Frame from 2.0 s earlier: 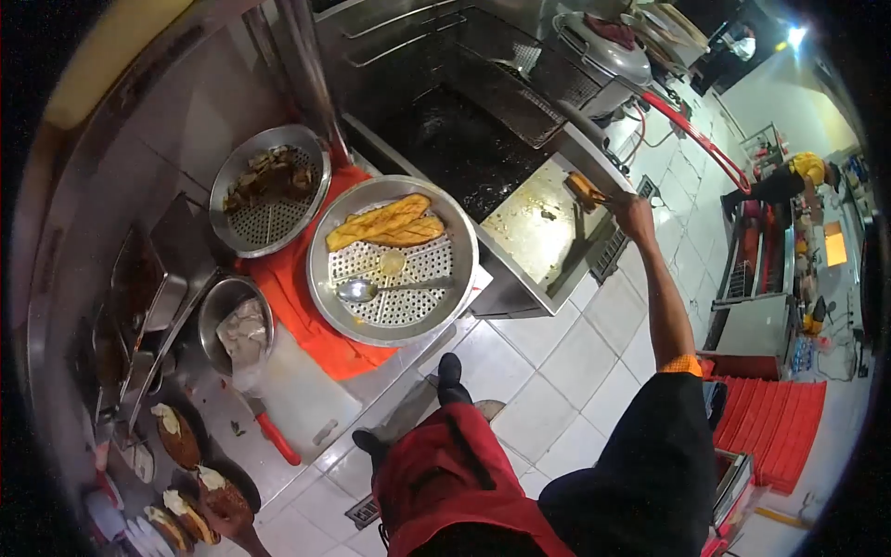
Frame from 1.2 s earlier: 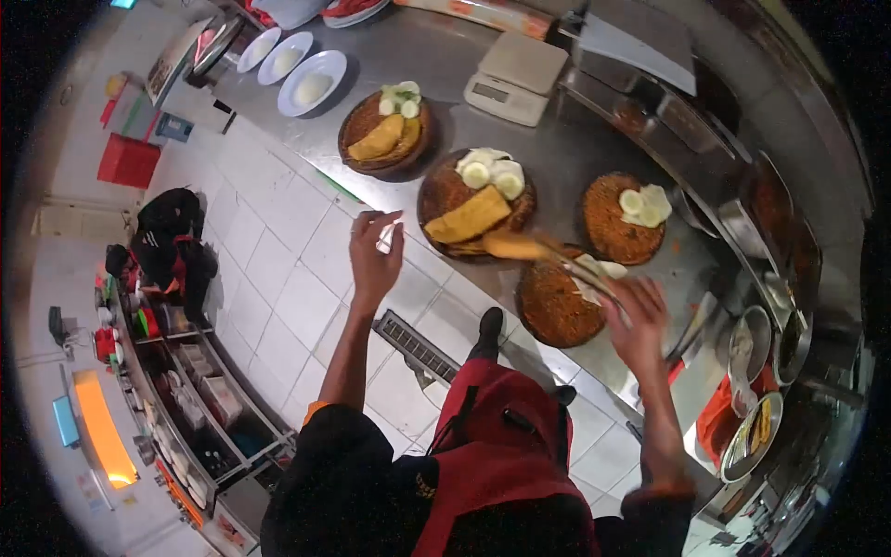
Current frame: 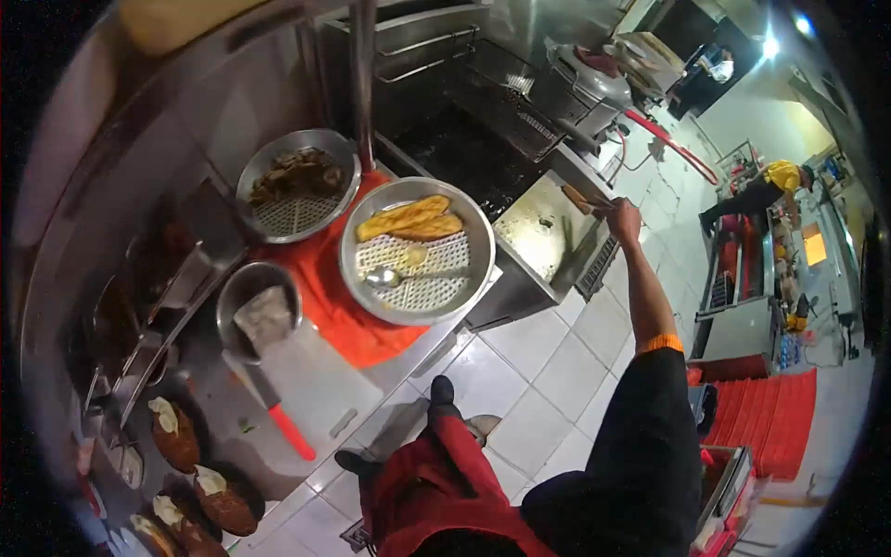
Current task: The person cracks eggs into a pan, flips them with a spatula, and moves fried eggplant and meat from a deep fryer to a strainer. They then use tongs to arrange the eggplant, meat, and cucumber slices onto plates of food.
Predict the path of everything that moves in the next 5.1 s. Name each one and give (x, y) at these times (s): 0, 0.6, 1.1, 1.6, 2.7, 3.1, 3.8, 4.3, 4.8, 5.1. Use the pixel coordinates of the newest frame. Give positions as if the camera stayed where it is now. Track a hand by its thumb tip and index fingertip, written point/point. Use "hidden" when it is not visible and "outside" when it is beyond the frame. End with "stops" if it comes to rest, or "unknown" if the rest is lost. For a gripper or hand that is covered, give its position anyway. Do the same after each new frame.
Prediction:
metal tongs: (596, 206) (480, 300) (136, 551) (129, 542) (366, 263) (365, 199) (336, 170) (348, 178) (330, 181) (330, 190)
clay plate of sambal with cucumber and pointed cabbage leaf: (224, 503) (224, 503) (224, 503) (224, 503) (224, 503) (223, 499) (225, 451) (273, 262) (278, 276) (282, 264)
golden fried eggplant slice: (575, 198) (455, 302) outside hidden outside outside hidden hidden hidden hidden
dark fried meat chunk: hidden hidden hidden hidden hidden hidden (311, 180) (310, 188) (282, 271) hidden
left hand: (199, 527)/(178, 522) outside outside outside (225, 544)/(231, 533) (219, 533)/(214, 519) (209, 505)/(208, 478) (228, 301)/(234, 293) (241, 311)/(239, 300) (243, 301)/(240, 291)
right hand: (605, 206)/(613, 204) (510, 292)/(496, 286) (130, 543)/(126, 539) (135, 546)/(130, 541) (392, 288)/(385, 268) (389, 219)/(394, 196) (353, 169)/(365, 166) (378, 176)/(376, 184) (345, 182)/(346, 173) (358, 185)/(354, 179)

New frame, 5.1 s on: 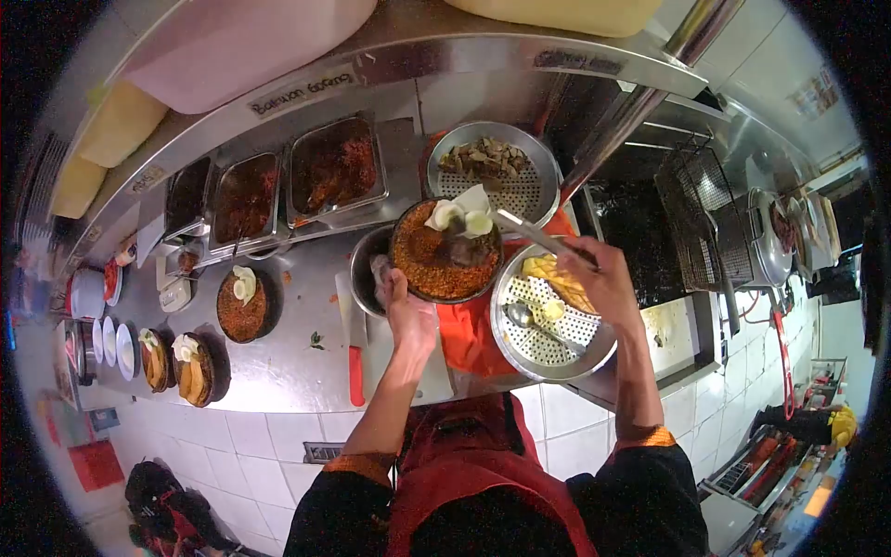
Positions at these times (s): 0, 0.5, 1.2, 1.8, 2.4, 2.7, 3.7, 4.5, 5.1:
metal tongs: (536, 235) (528, 187) (538, 173) (472, 175) (499, 219) (502, 190) (479, 282) (506, 183) (503, 215)
clay plate of sambal with cucumber and pointed cabbage leaf: (447, 251) (439, 256) (433, 261) (434, 265) (429, 262) (428, 263) (424, 256) (290, 379) (286, 378)
left hand: (398, 267)/(398, 252) (390, 273)/(392, 257) (385, 280)/(390, 267) (378, 287)/(388, 271) (379, 284)/(385, 274) (378, 286)/(385, 271) (372, 282)/(380, 262) (277, 413)/(275, 397) (231, 348)/(233, 336)
right hand: (562, 251)/(561, 240) (542, 199)/(539, 189) (551, 183)/(553, 177) (491, 185)/(495, 171) (515, 227)/(517, 213) (523, 203)/(527, 193) (518, 287)/(514, 267) (518, 196)/(521, 183) (527, 248)/(529, 233)

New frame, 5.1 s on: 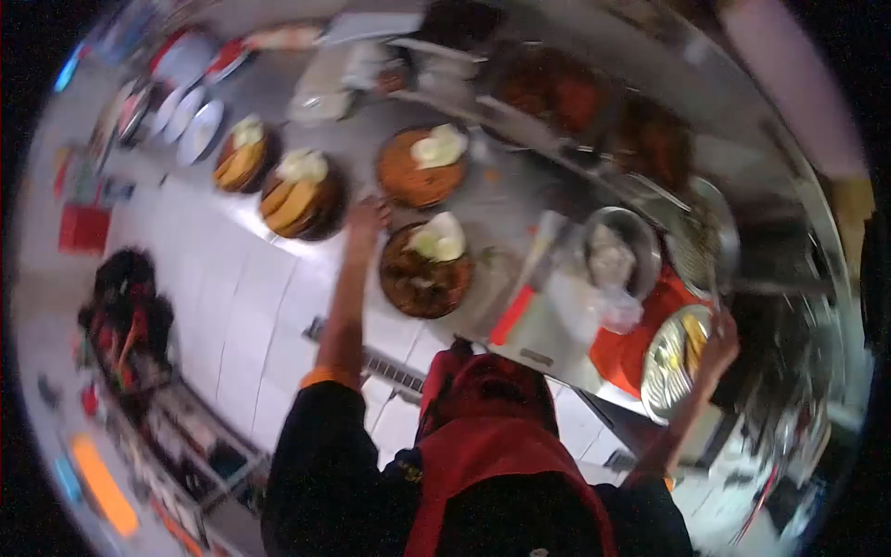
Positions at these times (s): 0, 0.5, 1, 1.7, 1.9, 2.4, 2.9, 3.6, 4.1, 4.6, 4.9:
metal tongs: (713, 278) (731, 250) (734, 252) (719, 237) (714, 226) (735, 296) (720, 246) (718, 232) (729, 262) (720, 228) (718, 277)
clay plate of sambal with cucumber slices: (420, 166) (431, 166) (632, 280) (671, 275) (664, 272) (675, 266) (667, 262) (658, 264) (657, 259) stops
left hand: (369, 200)/(373, 188) (389, 175)/(393, 171) (589, 272)/(590, 262) (648, 271)/(647, 260) (637, 267)/(638, 260) (650, 258)/(650, 252) (641, 260)/(642, 251) (628, 263)/(628, 253) (627, 259)/(628, 250) (627, 259)/(628, 249) (634, 257)/(634, 248)
right hand: (713, 314)/(719, 305) (727, 262)/(734, 260) (737, 265)/(741, 260) (726, 253)/(734, 244) (714, 243)/(720, 235) (741, 312)/(743, 301) (726, 263)/(729, 254) (722, 247)/(726, 241) (730, 280)/(732, 271) (725, 249)/(729, 241) (731, 291)/(734, 279)

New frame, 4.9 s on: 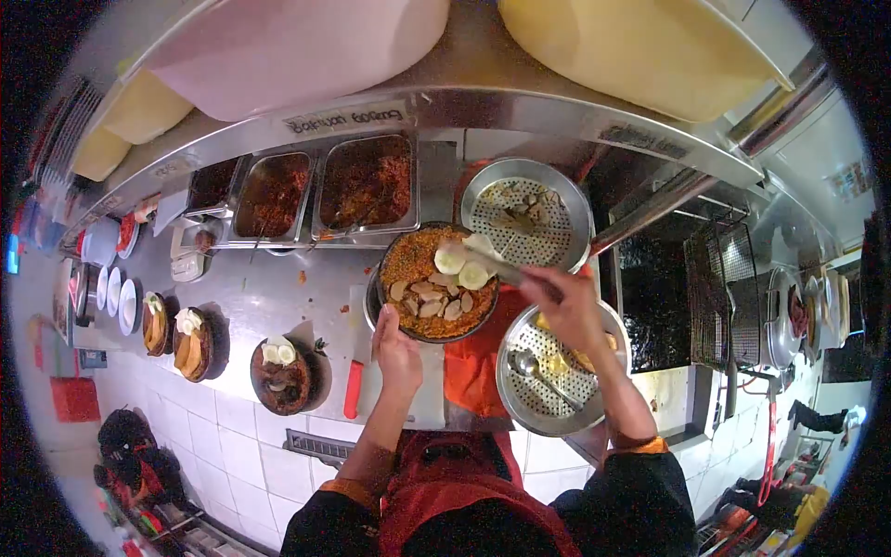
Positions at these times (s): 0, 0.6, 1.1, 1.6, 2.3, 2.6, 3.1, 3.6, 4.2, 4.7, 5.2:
metal tongs: (504, 270) (532, 208) (524, 219) (492, 273) (528, 234) (503, 262) (554, 217) (568, 212) (486, 277) (495, 330) (549, 252)
right hand: (534, 274)/(535, 257) (543, 220)/(548, 209) (537, 225)/(540, 214) (519, 283)/(523, 264) (544, 252)/(546, 237) (535, 270)/(540, 252) (566, 233)/(571, 224) (568, 227)/(575, 216) (517, 294)/(519, 276) (509, 340)/(506, 318) (568, 271)/(572, 256)

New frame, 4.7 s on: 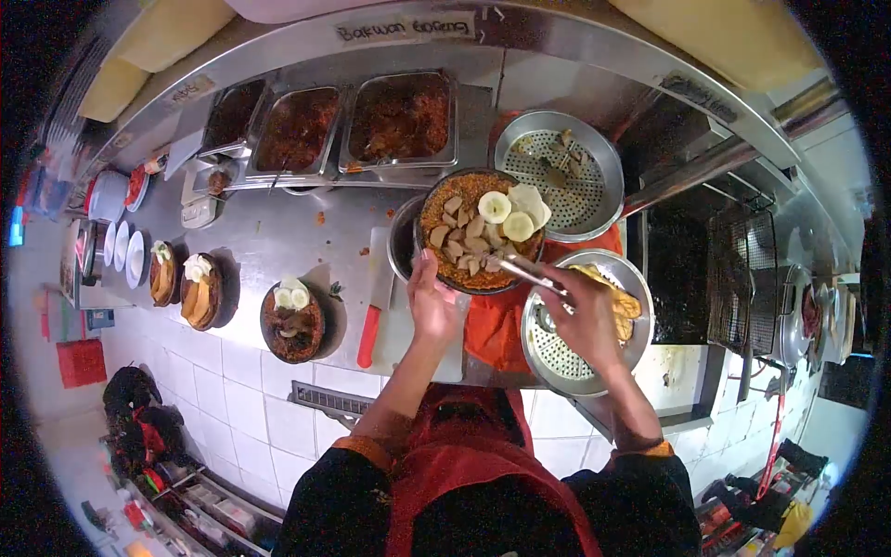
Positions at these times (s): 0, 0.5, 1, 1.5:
metal tongs: (532, 276) (588, 202) (590, 164) (544, 234)
right hand: (545, 287)/(544, 264) (606, 225)/(611, 209) (601, 187)/(608, 180) (574, 248)/(577, 228)

